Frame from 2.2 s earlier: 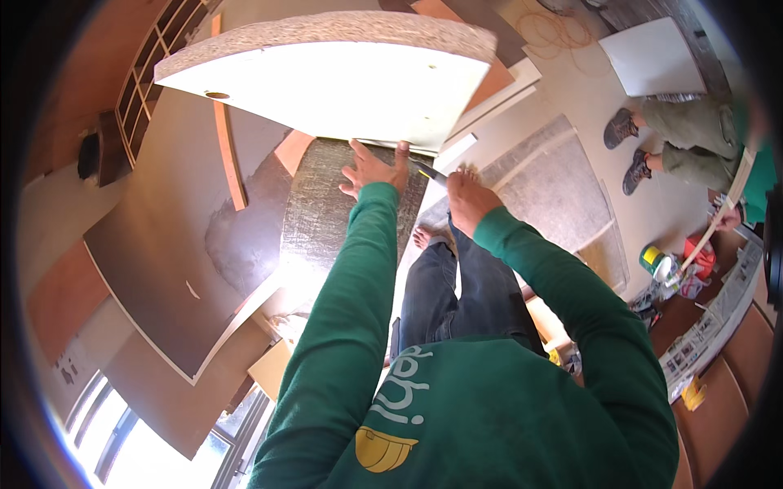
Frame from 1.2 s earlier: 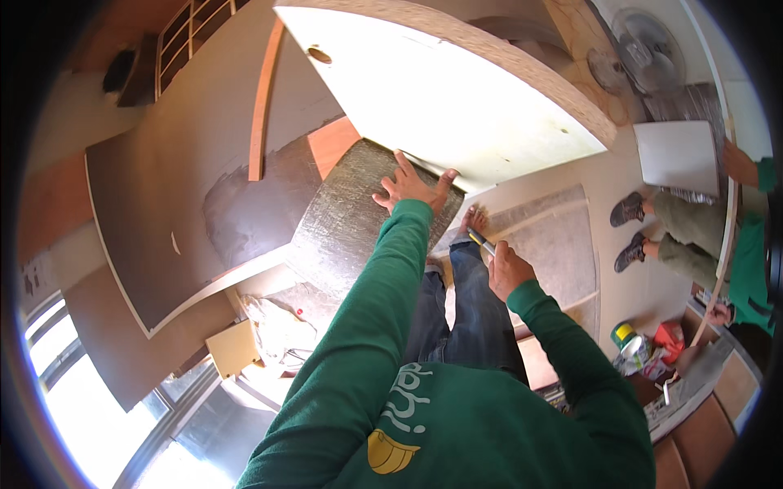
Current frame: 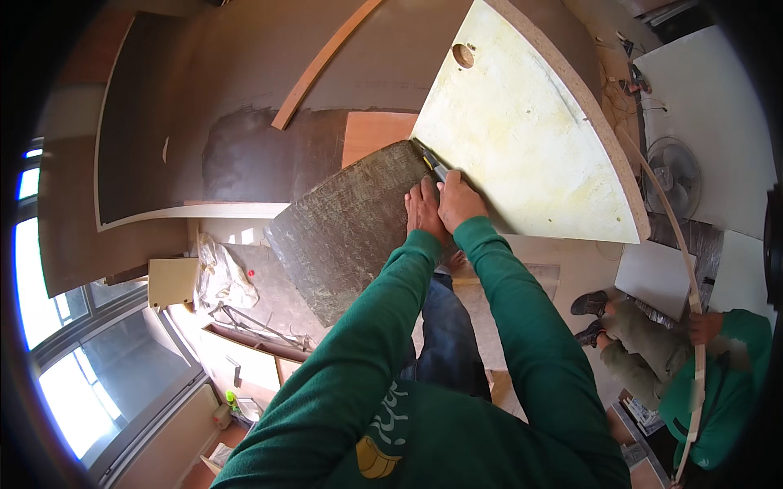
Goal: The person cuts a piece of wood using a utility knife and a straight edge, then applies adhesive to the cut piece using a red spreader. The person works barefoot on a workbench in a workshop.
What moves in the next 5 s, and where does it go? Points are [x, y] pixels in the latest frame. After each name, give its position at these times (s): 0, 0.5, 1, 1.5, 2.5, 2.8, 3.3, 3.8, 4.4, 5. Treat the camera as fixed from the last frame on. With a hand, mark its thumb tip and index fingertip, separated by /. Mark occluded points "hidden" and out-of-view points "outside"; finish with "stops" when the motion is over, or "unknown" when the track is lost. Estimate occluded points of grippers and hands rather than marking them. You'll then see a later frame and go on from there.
black and yellow utility knife: [434, 164] [442, 181] [462, 197] [481, 212] [462, 140] [468, 142] [484, 160] [487, 179] [506, 182] [487, 177]
white particleboard panel with hinge hole: [526, 141] [519, 145] [431, 173] [489, 148] [529, 135] [538, 135] [512, 134] [508, 129] [531, 126] [509, 130]
gray-brown laminate sheet: [349, 226] [360, 215] [339, 232] [406, 217] [409, 210] [421, 210] [417, 211] stops
left hand: [442, 206]/[423, 179] [434, 208]/[411, 170] [426, 171]/[400, 142] [445, 182]/[405, 120] [428, 157]/[441, 108] [433, 156]/[447, 107] [430, 158]/[445, 108] [429, 162]/[447, 110] stops
right hand: [443, 183]/[454, 185] [448, 199]/[457, 194] [443, 202]/[457, 192] [485, 239]/[494, 226] [460, 172]/[459, 136] [466, 163]/[464, 139] [483, 185]/[479, 155] [485, 199]/[483, 180] [505, 212]/[500, 180] [490, 194]/[486, 175]

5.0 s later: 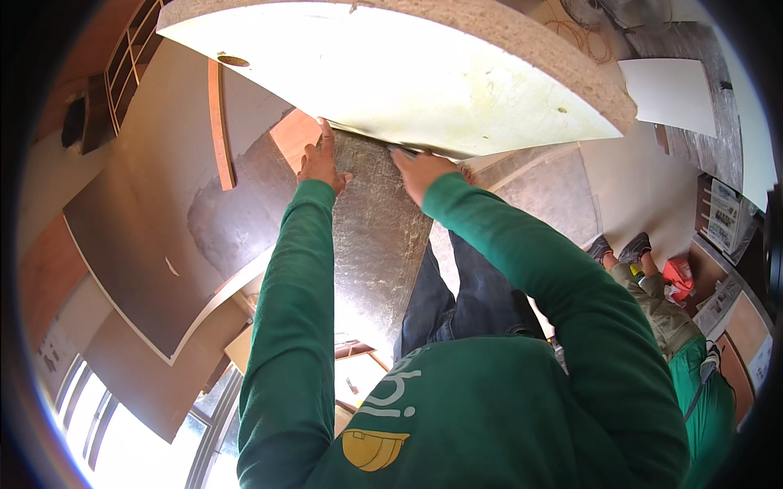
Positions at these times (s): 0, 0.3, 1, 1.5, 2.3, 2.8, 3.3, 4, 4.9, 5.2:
black and yellow utility knife: [405, 152] [425, 174] [449, 164] [422, 168] [432, 154] [437, 146] [506, 193] [477, 171] [376, 135] [438, 151]
white particleboard panel with hinge hole: [398, 79] [390, 90] [401, 75] [402, 75] [382, 96] [395, 59] [392, 59] [398, 78] [423, 56] [413, 55]
gray-brown laminate sheet: [365, 235] [365, 240] [371, 232] [373, 229] [389, 230] [381, 208] [388, 211] [387, 207] [374, 195] [385, 199]
left hand: [349, 175]/[325, 117] [344, 181]/[318, 123] [346, 179]/[325, 119] [348, 176]/[329, 117] [415, 135]/[362, 122] [420, 123]/[353, 115] [412, 124]/[345, 120] [409, 133]/[344, 128] stops
right hand: [418, 169]/[405, 148] [438, 196]/[422, 172] [455, 184]/[439, 163] [445, 199]/[427, 167] [434, 191]/[431, 167] [445, 168]/[435, 145] [526, 218]/[507, 190] [489, 193]/[475, 166] [400, 153]/[394, 134] [451, 168]/[441, 150]

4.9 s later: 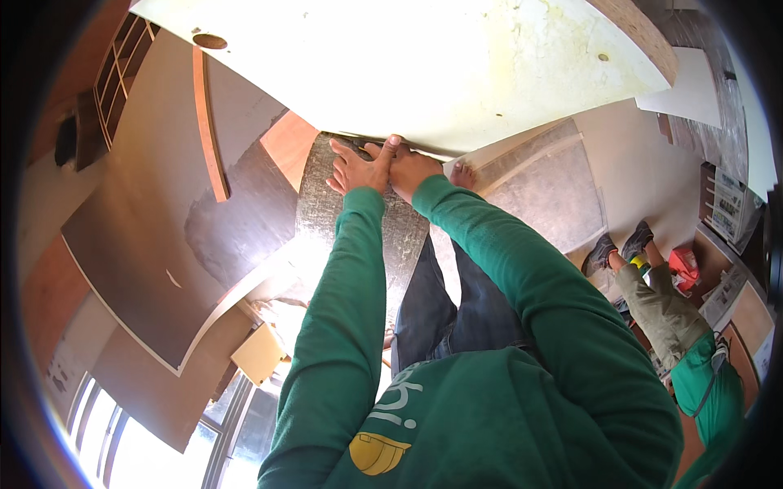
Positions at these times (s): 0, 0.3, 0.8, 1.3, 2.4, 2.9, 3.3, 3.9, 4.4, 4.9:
black and yellow utility knife: [365, 153] [432, 167] [445, 189] [357, 149] [358, 153] [466, 185] [417, 171] [452, 192] [388, 170] [358, 159]
white particleboard panel with hinge hole: [410, 61] [399, 61] [402, 51] [426, 58] [402, 83] [398, 77] [411, 59] [409, 77] [428, 80] [437, 73]
gray-brown laminate sheet: [367, 218] [379, 221] [371, 214] [356, 210] [356, 216] [372, 220] [374, 218] [362, 218] [342, 225] [346, 225]
left hand: [401, 143]/[328, 148] [403, 144]/[330, 151] [397, 140]/[325, 151] [401, 139]/[327, 151] [379, 142]/[320, 166] [377, 145]/[321, 168] [386, 143]/[329, 169] [380, 149]/[324, 175] stops
right hand: [392, 171]/[384, 149] [448, 184]/[436, 165] [466, 214]/[444, 185] [387, 168]/[373, 148] [383, 171]/[383, 152] [477, 195]/[480, 190] [432, 189]/[440, 184] [470, 207]/[477, 201] [397, 183]/[406, 174] [371, 170]/[379, 160]

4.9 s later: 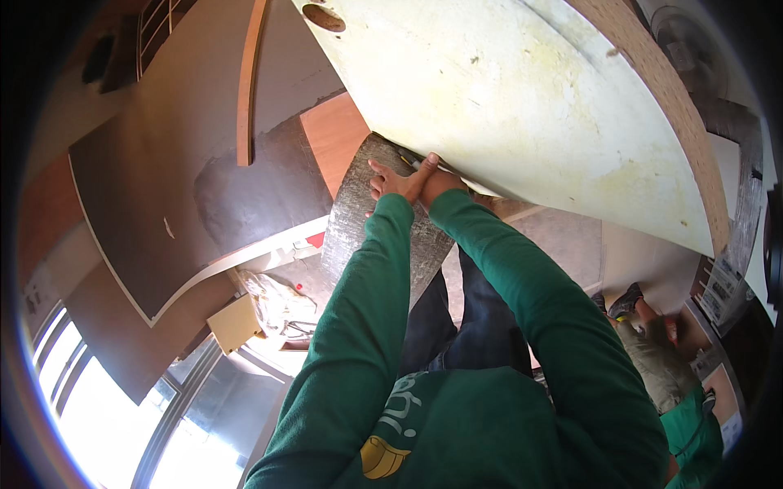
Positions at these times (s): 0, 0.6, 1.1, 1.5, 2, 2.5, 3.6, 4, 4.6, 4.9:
black and yellow utility knife: [411, 160] [476, 235] [492, 210] [717, 219] outside [278, 60] [561, 186] [568, 191] [544, 233] [450, 202]
white particleboard panel with hinge hole: [514, 104] [505, 99] [503, 108] [499, 113] [285, 204] [274, 204] [445, 155] [423, 155] [370, 202] [350, 184]
gray-brown laminate sheet: [382, 222] [387, 229] [398, 225] [384, 224] [346, 248] [350, 268] [312, 261] [333, 226] [323, 234] [347, 240]
left hand: [437, 158]/[365, 165] [433, 169]/[365, 177] [440, 166]/[368, 169] [435, 170]/[364, 171] [416, 194]/[350, 184] [352, 188]/[315, 175] [295, 150]/[272, 158] [306, 181]/[294, 193] [298, 194]/[287, 189] [295, 175]/[298, 178]
right hand: [423, 176]/[430, 167] [492, 257]/[498, 254] [507, 223]/[510, 224] [706, 258]/[708, 240] [288, 228]/outside [265, 211]/[373, 36] [578, 249]/[591, 222] [543, 220]/[561, 209] [536, 272]/[557, 252] [462, 248]/[484, 220]

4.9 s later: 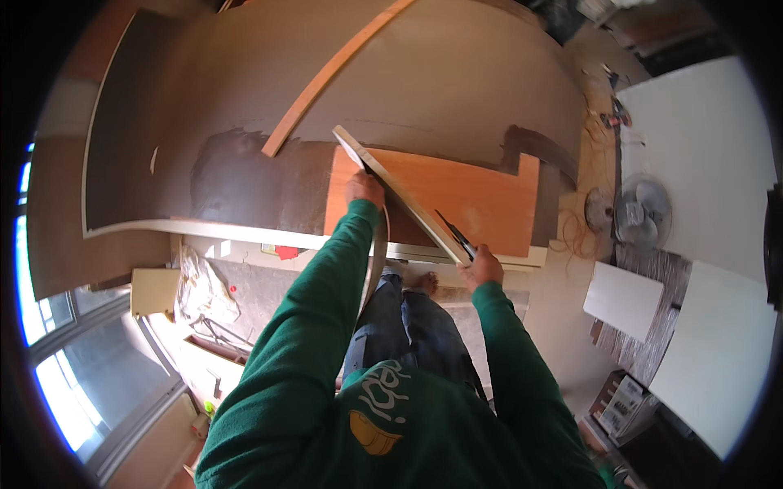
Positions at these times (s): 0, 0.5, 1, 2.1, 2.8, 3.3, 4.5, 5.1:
black and yellow utility knife: [461, 240] [490, 242] hidden [582, 190] [591, 211] [577, 261] [599, 260] [586, 262]
white particleboard panel with hinge hole: [407, 202] [492, 203] hidden [513, 231] [490, 256] [459, 279] [472, 276] [476, 280]
gray-brown laminate sheet: [379, 238] [538, 93] [500, 208] [504, 195] [483, 203] [470, 205] [484, 212] [494, 217]
left hand: [372, 176]/[368, 180] [526, 109]/[519, 104] [541, 227]/[545, 223] [549, 223]/[551, 216] [543, 228]/[529, 232] [542, 234]/[516, 247] [546, 238]/[539, 246] [555, 241]/[537, 252]
right hand: [458, 270]/[477, 257] [460, 267]/[474, 271] [414, 266]/[416, 275] [575, 209]/[585, 207] [591, 227]/[593, 228] [599, 270]/[585, 252] [618, 269]/[606, 252] [609, 268]/[595, 253]

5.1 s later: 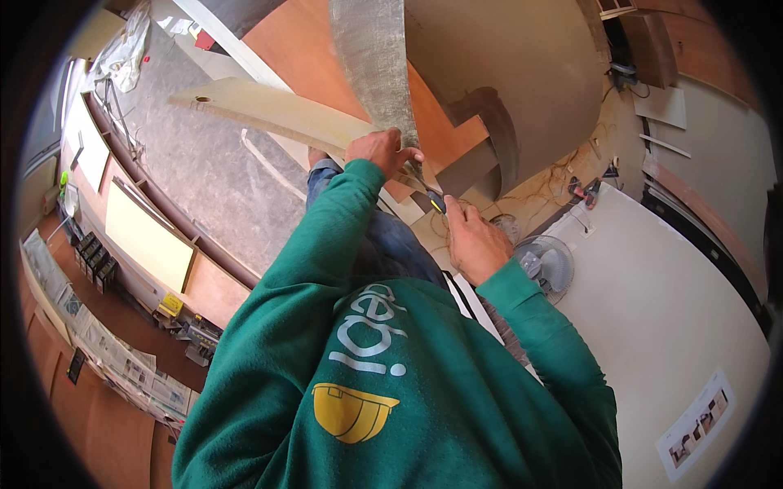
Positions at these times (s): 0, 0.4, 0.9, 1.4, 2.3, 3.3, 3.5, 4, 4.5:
black and yellow utility knife: [436, 200] [409, 170] [482, 250] [477, 237] [466, 213] [505, 224] [512, 226] [514, 215] [515, 205]
white particleboard panel with hinge hole: [294, 116] [287, 121] [288, 116] [285, 118] [309, 116] [303, 113] [305, 108] [313, 107] [323, 98]
left hand: [420, 153]/[391, 150] [421, 158]/[384, 150] [426, 153]/[381, 150] [426, 154]/[377, 151] [423, 154]/[413, 158] [428, 137]/[399, 141] [431, 130]/[401, 137] [442, 133]/[408, 134] [446, 121]/[409, 127]
right hand: [459, 234]/[456, 200] [421, 198]/[423, 182] [494, 270]/[485, 245] [412, 194]/[410, 179] [484, 244]/[476, 211] [482, 226]/[481, 225] [522, 248]/[522, 234] [444, 170]/[444, 160] [529, 230]/[522, 209]

